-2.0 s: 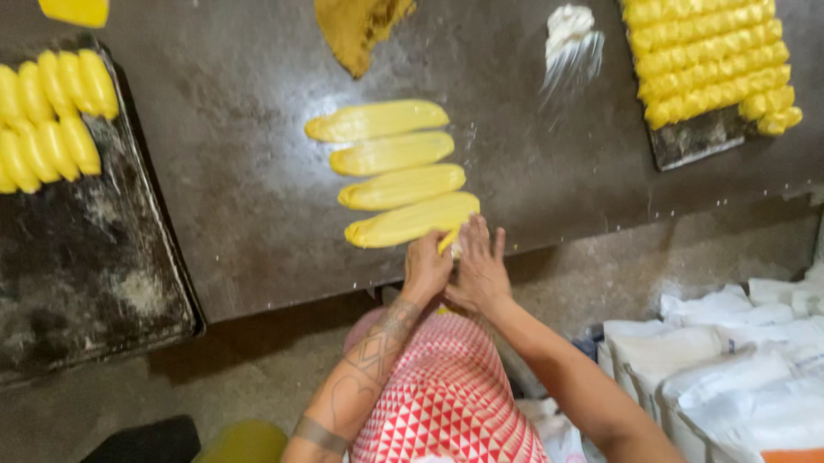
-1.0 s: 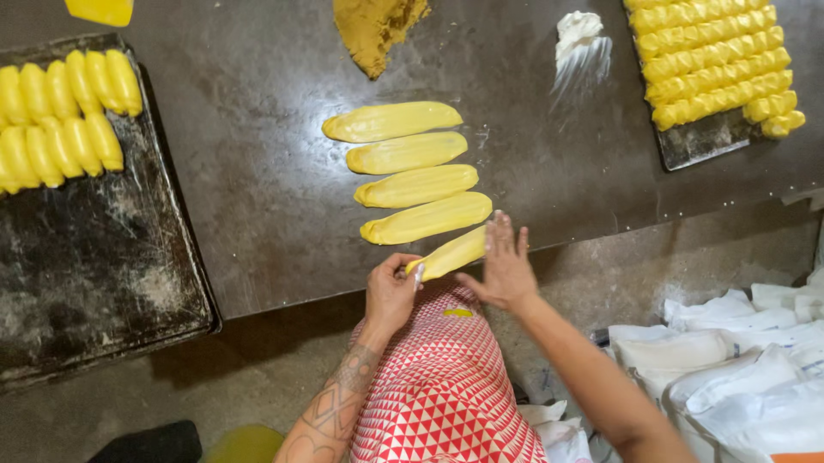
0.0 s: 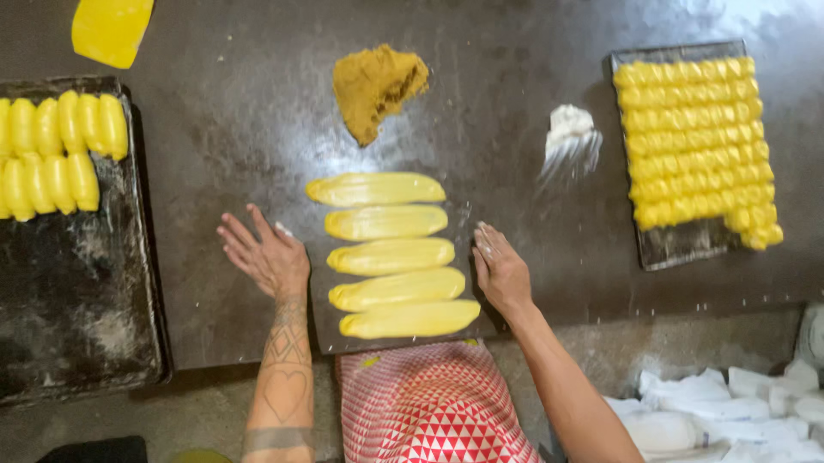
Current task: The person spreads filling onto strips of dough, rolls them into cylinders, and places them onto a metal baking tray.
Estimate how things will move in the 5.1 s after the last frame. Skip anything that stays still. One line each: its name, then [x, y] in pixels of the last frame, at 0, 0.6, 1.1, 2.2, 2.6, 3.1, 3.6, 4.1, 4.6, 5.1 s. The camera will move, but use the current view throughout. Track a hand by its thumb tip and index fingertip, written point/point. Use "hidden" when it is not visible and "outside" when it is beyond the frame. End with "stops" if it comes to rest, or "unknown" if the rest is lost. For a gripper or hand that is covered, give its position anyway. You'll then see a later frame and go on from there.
pinch of brown filling: hidden [409, 84] [401, 126] [308, 190] stops
pinch of brown filling: hidden hidden hidden hidden [392, 144] [319, 223] stops
pinch of brown filling: hidden hidden hidden hidden hidden hidden hidden [379, 150] [335, 262] [328, 260]
left hand: [277, 226]/[248, 204] [274, 235]/[245, 214] [273, 237]/[241, 215] [273, 231]/[241, 209] [273, 228]/[240, 207] [265, 227]/[231, 206] [264, 233]/[233, 211] [264, 235]/[230, 213] [254, 229]/[220, 209] [254, 226]/[218, 204]
right hand: [476, 250]/[477, 233] [406, 100]/[405, 79] [408, 131]/[415, 137] [393, 124]/[383, 100] [397, 148]/[395, 144] [358, 257]/[349, 233] [381, 132]/[369, 109] [389, 152]/[380, 146] [348, 287]/[331, 268] [368, 162]/[364, 137]

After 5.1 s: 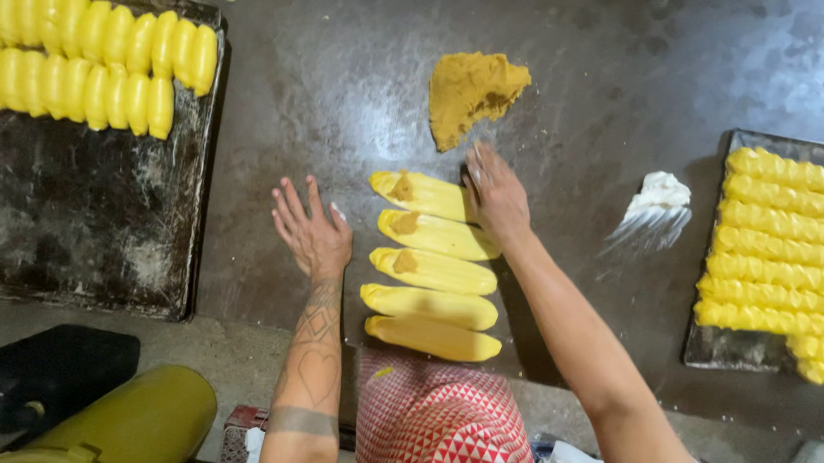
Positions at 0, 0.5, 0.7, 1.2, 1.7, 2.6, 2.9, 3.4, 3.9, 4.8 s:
pinch of brown filling: hidden [459, 140] [465, 162] [378, 304] stops
pinch of brown filling: hidden hidden hidden hidden hidden [456, 132] [449, 231] [364, 327] stops
left hand: [333, 205]/[307, 175] [328, 209]/[304, 180] [329, 209]/[303, 179] [321, 205]/[295, 177] [323, 204]/[297, 176] [318, 205]/[293, 176] [313, 206]/[284, 177] [322, 243]/[299, 210] [325, 246]/[306, 214] [321, 244]/[299, 212]
right hand: [466, 181]/[472, 155] [466, 160]/[454, 140] [469, 173]/[463, 167] [387, 330]/[379, 309] [397, 345]/[397, 310] [460, 143]/[455, 134] [461, 239]/[453, 231] [399, 363]/[391, 337] [461, 205]/[464, 184] [406, 335]/[388, 323]

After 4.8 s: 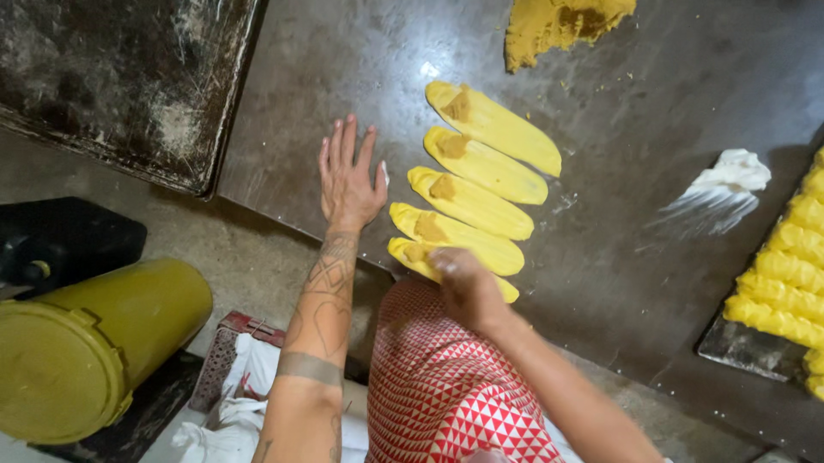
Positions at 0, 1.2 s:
left hand: [382, 166]/[370, 127] [377, 196]/[374, 153]
right hand: [450, 274]/[435, 259] [479, 264]/[491, 233]

